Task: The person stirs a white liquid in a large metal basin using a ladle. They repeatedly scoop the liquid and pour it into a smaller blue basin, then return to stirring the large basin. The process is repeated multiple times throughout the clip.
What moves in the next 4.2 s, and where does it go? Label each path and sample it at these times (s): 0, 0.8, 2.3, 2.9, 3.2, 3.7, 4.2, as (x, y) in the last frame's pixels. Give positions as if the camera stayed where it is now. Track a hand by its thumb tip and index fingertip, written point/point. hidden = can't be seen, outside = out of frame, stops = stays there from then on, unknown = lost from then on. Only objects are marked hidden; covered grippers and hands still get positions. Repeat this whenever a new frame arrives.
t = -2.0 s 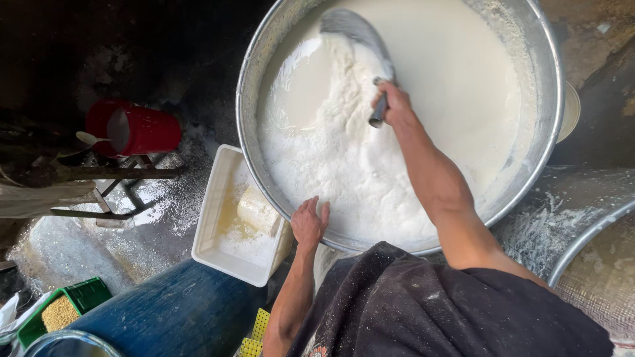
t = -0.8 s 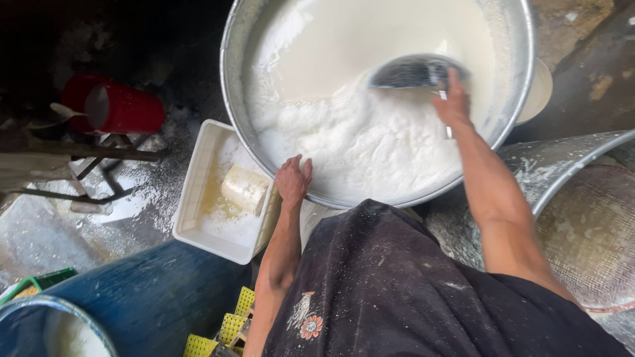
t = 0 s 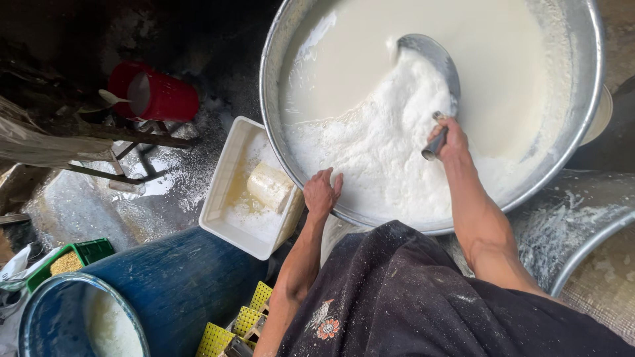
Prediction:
large metal ladle: (437, 77) (344, 70) (431, 71) (342, 37) (358, 61) (431, 71) (475, 97)
left hand: (341, 176)/(330, 170) (342, 181)/(332, 175) (347, 166)/(338, 161) (345, 158)/(336, 157) (347, 157)/(339, 160) (353, 154)/(346, 157) (353, 157)/(346, 158)
right hand: (441, 119)/(441, 117) (360, 85)/(370, 55) (435, 107)/(437, 107) (366, 52)/(370, 42) (371, 68)/(374, 44) (449, 83)/(462, 47) (492, 130)/(496, 125)

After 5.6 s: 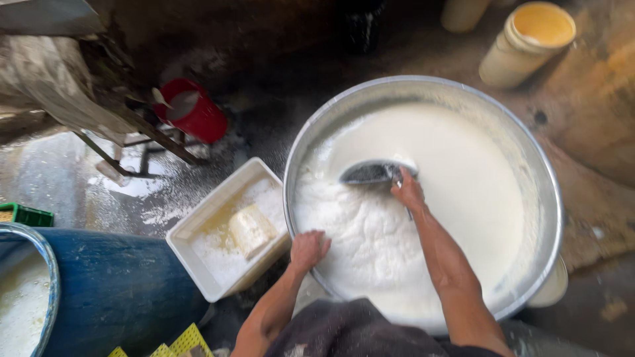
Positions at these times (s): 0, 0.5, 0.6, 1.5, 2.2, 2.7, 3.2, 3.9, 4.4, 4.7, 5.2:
large metal ladle: (378, 174) (440, 213) (449, 223) (411, 154) (369, 167) (407, 217) (401, 189) (47, 230) outside outside outside
left hand: (330, 242)/(323, 236) (325, 242)/(320, 235) (325, 241)/(320, 233) (323, 240)/(317, 231) (320, 241)/(313, 232) (320, 232)/(317, 225) (113, 287)/(105, 285) (16, 336)/(9, 341) outside outside outside
right hand: (393, 189)/(403, 165) (454, 239)/(474, 219) (462, 253)/(479, 236) (410, 190)/(410, 191) (382, 177)/(390, 165) (412, 230)/(417, 224) (399, 211)/(405, 207) (105, 264)/(112, 267) (10, 271)/(16, 258) (37, 286)/(44, 277) (21, 336)/(16, 337)

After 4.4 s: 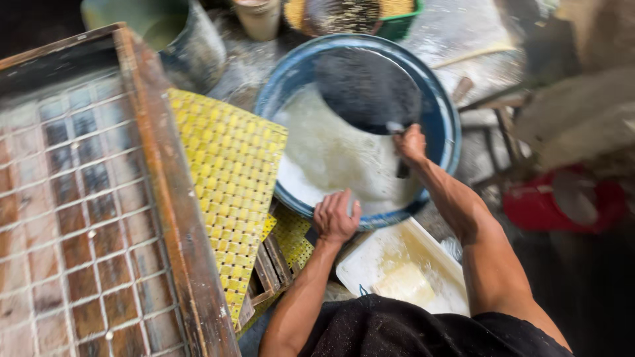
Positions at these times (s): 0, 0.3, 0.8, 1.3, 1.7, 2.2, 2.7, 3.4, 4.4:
large metal ladle: (369, 94) (370, 105) (333, 118) (388, 136) (484, 262) outside outside outside (425, 152)
left hand: (356, 202)/(347, 190) (344, 199)/(338, 186) (337, 201)/(331, 196) (351, 213)/(347, 214) (357, 221)/(353, 221) outside outside outside (372, 225)/(361, 213)
right hand: (395, 137)/(408, 136) (372, 144)/(379, 146) (332, 154)/(333, 155) (397, 191)/(396, 196) (478, 329)/(472, 339) outside outside outside (435, 220)/(435, 228)

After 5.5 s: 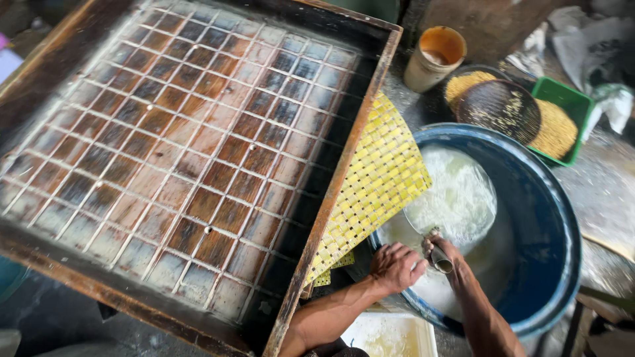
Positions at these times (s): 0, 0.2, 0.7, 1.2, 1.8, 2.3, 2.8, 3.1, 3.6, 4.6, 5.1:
large metal ladle: (449, 201) (473, 213) outside outside outside outside outside outside outside outside outside
left hand: (424, 262)/(415, 261) (433, 266)/(423, 268) (441, 275)/(434, 273) outside outside outside outside outside outside outside outside
right hand: (427, 232)/(426, 233) (454, 259)/(452, 261) outside outside outside outside outside outside outside outside outside

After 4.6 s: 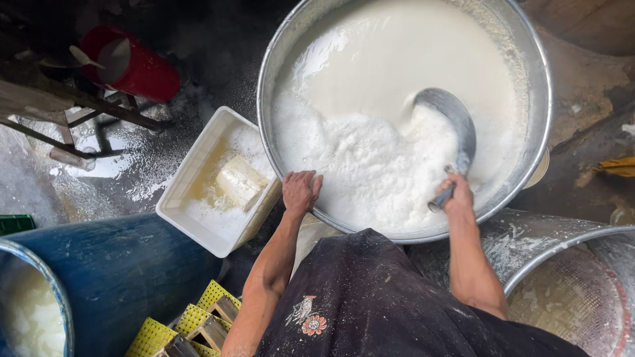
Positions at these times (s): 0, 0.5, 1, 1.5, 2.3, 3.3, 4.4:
large metal ladle: (451, 129) (386, 48) (353, 74) (421, 105) (447, 137) (355, 85) (480, 148)
left hand: (320, 177)/(314, 174) (319, 178)/(313, 174) (321, 179)/(314, 175) (327, 179)/(321, 176) (325, 177)/(320, 174) (320, 183)/(315, 180) (332, 183)/(328, 179)
right hand: (449, 170)/(449, 169) (396, 85)/(395, 86) (370, 90)/(378, 62) (438, 120)/(450, 96) (448, 173)/(449, 170) (370, 95)/(376, 69) (481, 184)/(491, 176)

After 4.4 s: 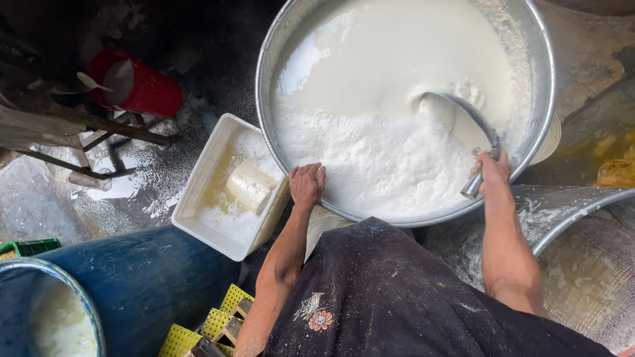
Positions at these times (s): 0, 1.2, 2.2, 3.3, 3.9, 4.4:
large metal ladle: (472, 119) (337, 64) (468, 121) (361, 46) (366, 95) (420, 119)
right hand: (477, 156)/(487, 147) (363, 73)/(365, 54) (481, 149)/(491, 135) (376, 78)/(380, 69) (389, 101)/(389, 88) (436, 126)/(440, 108)

